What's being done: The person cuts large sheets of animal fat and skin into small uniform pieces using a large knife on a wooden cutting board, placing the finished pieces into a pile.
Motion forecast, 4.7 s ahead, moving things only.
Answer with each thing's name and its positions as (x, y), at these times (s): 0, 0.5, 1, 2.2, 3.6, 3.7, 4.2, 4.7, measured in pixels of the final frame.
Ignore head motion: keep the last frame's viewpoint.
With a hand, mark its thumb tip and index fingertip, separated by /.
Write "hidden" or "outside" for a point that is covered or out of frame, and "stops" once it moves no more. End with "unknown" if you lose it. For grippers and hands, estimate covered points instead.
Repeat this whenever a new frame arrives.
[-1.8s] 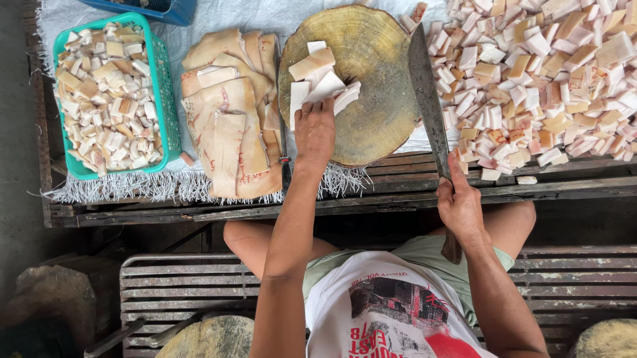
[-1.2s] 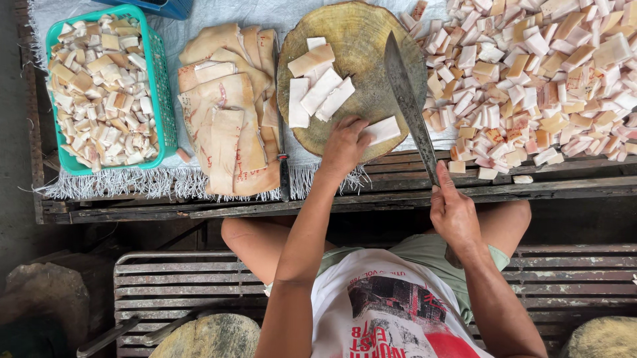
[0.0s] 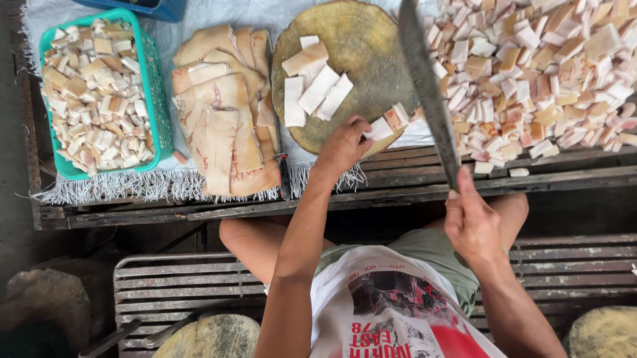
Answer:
large machete knife: (434, 104) (410, 128) (445, 119) (391, 127) (450, 113) (445, 112) (431, 100) (427, 107)
white fat strip: (334, 96) (341, 91) (346, 92) (378, 135) hidden hidden hidden hidden
white fat strip: (318, 88) (318, 88) (318, 88) (318, 88) (374, 109) (386, 127) (378, 138) (378, 139)
left hand: (372, 141)/(368, 131) (346, 125)/(340, 110) (340, 116)/(333, 98) (367, 150)/(366, 137) (361, 118)/(360, 109) (369, 126)/(368, 117) (364, 149)/(354, 137) (368, 153)/(360, 134)
right hand: (453, 196)/(465, 171) (442, 213)/(446, 180) (458, 183)/(465, 156) (431, 194)/(432, 165) (461, 180)/(469, 153) (459, 182)/(467, 153) (452, 193)/(464, 166) (452, 197)/(462, 163)

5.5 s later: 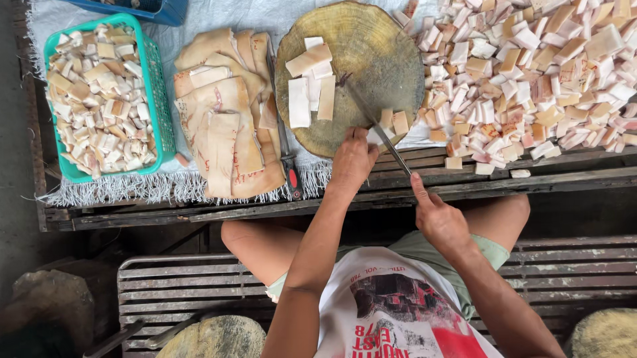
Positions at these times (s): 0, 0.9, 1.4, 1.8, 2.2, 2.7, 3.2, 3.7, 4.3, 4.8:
large machete knife: (380, 132) (391, 133) (395, 122) (426, 107) (463, 87) (449, 94) (429, 102) (394, 127) (406, 117) (429, 103)
narrow tan skin strip: (326, 97) (334, 92) (347, 97) (372, 121) (389, 130) (383, 133) (379, 137) (383, 134) (383, 134) hidden
wide white fat strip: (300, 102) (300, 102) (300, 102) (300, 102) (300, 102) (300, 102) (300, 102) (306, 94) (308, 102) (380, 127)
left hand: (374, 147)/(364, 134) (343, 117)/(328, 101) (336, 110)/(330, 102) (362, 135)/(363, 128) (365, 147)/(370, 135) (366, 146)/(371, 136) (366, 147)/(367, 143) (328, 118)/(307, 106) (310, 111)/(300, 103) (375, 133)/(369, 117)
right hand: (426, 209)/(423, 174) (429, 206)/(428, 175) (433, 198)/(434, 164) (444, 171)/(447, 141) (467, 175)/(485, 146) (459, 188)/(472, 160) (449, 199)/(461, 170) (432, 206)/(432, 171) (437, 195)/(441, 163) (446, 168)/(451, 138)

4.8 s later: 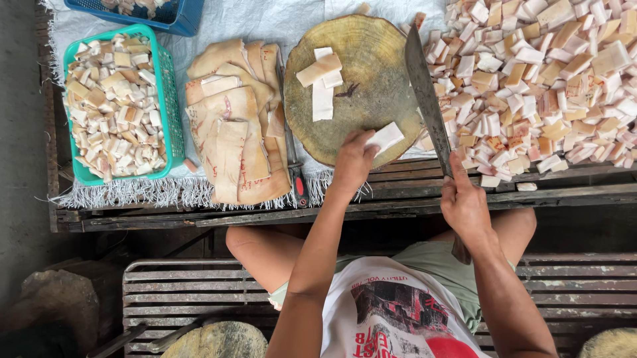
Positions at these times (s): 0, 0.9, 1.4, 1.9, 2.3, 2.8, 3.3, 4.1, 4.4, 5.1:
large machete knife: (433, 117) (442, 112) (427, 113) (405, 128) (390, 149) (409, 133) (400, 136) (477, 97) (426, 108) (426, 118)
wide white fat strip: (384, 139) (379, 147) (379, 148) (378, 151) (379, 154) (375, 150) hidden hidden hidden hidden
white rectangular fat strip: (322, 101) (322, 101) (322, 101) (322, 101) (322, 101) (322, 101) (322, 101) (322, 101) (328, 87) (340, 111)
left hand: (379, 145)/(374, 129) (364, 164)/(366, 148) (366, 158)/(367, 149) (367, 157)/(363, 154) (372, 151)/(358, 136) (341, 132)/(334, 129) (355, 142)/(347, 140) (439, 95)/(442, 83) (347, 104)/(329, 90) (338, 124)/(336, 113)
right hand: (449, 182)/(455, 152) (449, 203)/(462, 177) (442, 208)/(452, 178) (433, 214)/(438, 185) (429, 213)/(428, 182) (441, 213)/(446, 184) (435, 212)/(436, 176) (478, 160)/(489, 132) (436, 169)/(444, 137) (435, 182)/(442, 152)

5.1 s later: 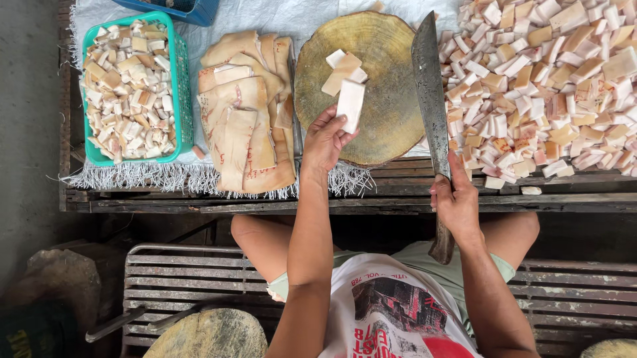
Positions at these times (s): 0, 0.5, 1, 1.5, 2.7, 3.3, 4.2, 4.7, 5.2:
large machete knife: (434, 117) (410, 122) (399, 133) (394, 133) (458, 118) (422, 123) (414, 111) (402, 116) (384, 148)
white rectangular fat strip: (349, 105) (388, 143) (386, 148) (386, 142) hidden hidden hidden hidden hidden
tan skin strip: (341, 74) (341, 74) (341, 74) (341, 74) (348, 68) (391, 135) (387, 141) (384, 143) (389, 140)
left hand: (346, 120)/(345, 109) (377, 163)/(372, 134) (374, 161)/(372, 143) (377, 162)/(373, 146) (351, 89)/(334, 70) (377, 157)/(382, 137) (377, 156)/(374, 146) (382, 158)/(373, 149) (331, 110)/(332, 101)
right hand: (441, 181)/(449, 152) (436, 194)/(440, 162) (432, 205)/(432, 173) (428, 210)/(427, 177) (465, 186)/(472, 155) (443, 200)/(451, 168) (435, 205)/(443, 176) (429, 208)/(435, 179) (426, 220)/(425, 187)

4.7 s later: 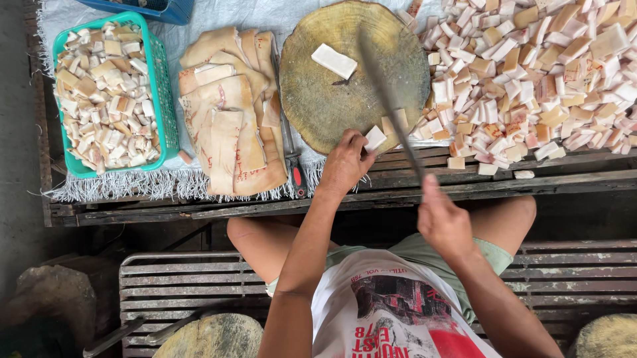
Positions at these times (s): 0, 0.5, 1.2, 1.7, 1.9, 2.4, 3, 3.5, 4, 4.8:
large machete knife: (391, 109) (374, 143) (407, 112) (435, 99) (388, 128) (381, 136) (385, 126) (430, 108) (374, 108) (348, 117)
white fat strip: (334, 61) (334, 61) (363, 85) (383, 133) (382, 142) (375, 143) (373, 140) hidden hidden hidden
left hand: (373, 153)/(363, 144) (318, 107)/(319, 98) (355, 109)/(352, 93) (373, 155)/(366, 131) (372, 155)/(364, 138) (374, 154)/(365, 142) (372, 157)/(363, 146) (387, 142)/(390, 126) (314, 130)/(310, 108) (285, 124)/(281, 124)
right hand: (422, 201)/(427, 172) (420, 213)/(418, 180) (430, 184)/(433, 152) (441, 189)/(455, 160) (425, 197)/(425, 160) (420, 205)/(418, 168) (421, 201)/(420, 166) (447, 178)/(453, 146) (401, 175)/(403, 142) (377, 174)/(376, 142)

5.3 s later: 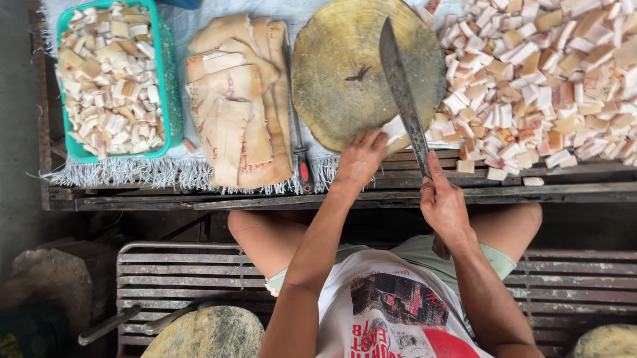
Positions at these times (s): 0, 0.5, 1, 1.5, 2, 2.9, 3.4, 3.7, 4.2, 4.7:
large machete knife: (408, 107) (414, 111) (408, 114) (387, 134) (397, 151) (261, 136) (329, 110) (440, 105) (394, 125) (391, 133)
ragged fat and skin strip: (394, 129) (396, 132) (392, 138) (386, 142) (405, 125) hidden hidden hidden hidden hidden
long slab of skin and fat: (233, 142) (233, 142) (233, 142) (233, 142) (233, 142) (222, 143) (285, 122) (384, 121) (384, 128) (386, 128)
left hand: (384, 147)/(383, 135) (369, 155)/(379, 143) (366, 155)/(378, 144) (367, 154)/(375, 145) (376, 154)/(376, 150) (250, 158)/(219, 143) (291, 140)/(295, 125) (374, 136)/(378, 127) (363, 142)/(363, 129) (360, 141)/(362, 130)
right hand: (429, 184)/(433, 152) (445, 189)/(451, 163) (439, 198)/(446, 170) (431, 209)/(433, 178) (436, 219)/(434, 186) (299, 179)/(292, 152) (358, 171)/(358, 139) (446, 187)/(458, 155) (427, 198)/(428, 166) (428, 204)/(429, 169)

